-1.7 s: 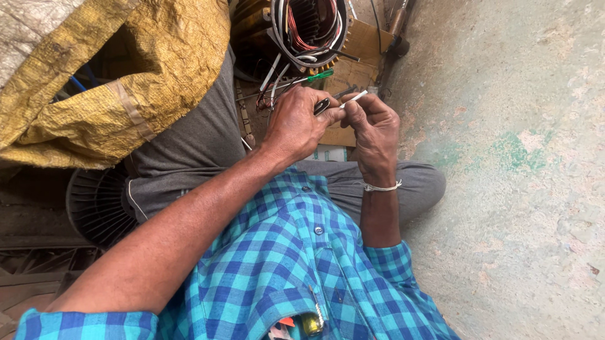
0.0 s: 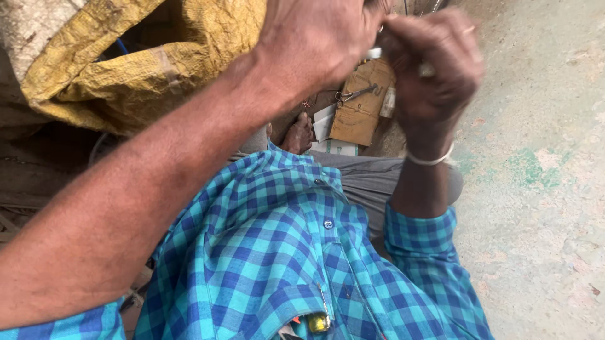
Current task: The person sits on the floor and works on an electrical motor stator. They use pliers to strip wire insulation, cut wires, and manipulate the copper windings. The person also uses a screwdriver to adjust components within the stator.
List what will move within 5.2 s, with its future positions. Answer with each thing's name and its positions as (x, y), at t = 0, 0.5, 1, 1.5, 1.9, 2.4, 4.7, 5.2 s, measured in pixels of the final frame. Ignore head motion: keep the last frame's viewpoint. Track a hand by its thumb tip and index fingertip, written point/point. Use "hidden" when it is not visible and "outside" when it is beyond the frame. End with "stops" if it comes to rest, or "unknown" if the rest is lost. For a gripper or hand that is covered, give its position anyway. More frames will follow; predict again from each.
yellow woven sack: (132, 61) (132, 61) (132, 61) (132, 61) (132, 61) (132, 61) (141, 23) (134, 45)
bunch of white and black insulation sleeves: (376, 42) (349, 27) outside outside outside outside hidden hidden
left hand: outside/(365, 3) (348, 9)/(328, 13) outside outside outside unknown
right hand: (384, 32)/(388, 23) (480, 5)/(474, 8) (341, 91)/(341, 85) (323, 99)/(319, 92) (310, 128)/(304, 119) outside unknown

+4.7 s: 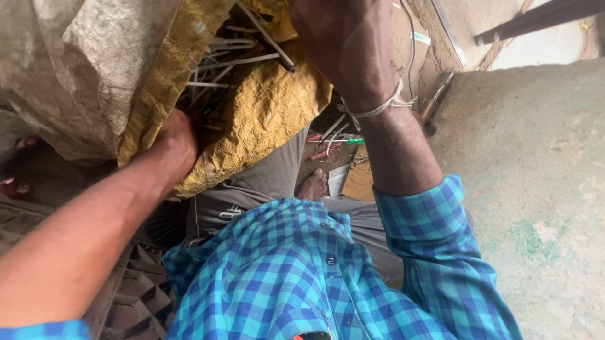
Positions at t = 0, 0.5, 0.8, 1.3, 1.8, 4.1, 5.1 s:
yellow woven sack: (194, 90) (188, 110) (195, 107) (207, 101) (218, 102) (256, 123) (256, 123)
left hand: (181, 134)/(169, 116) (169, 91)/(161, 68) unknown

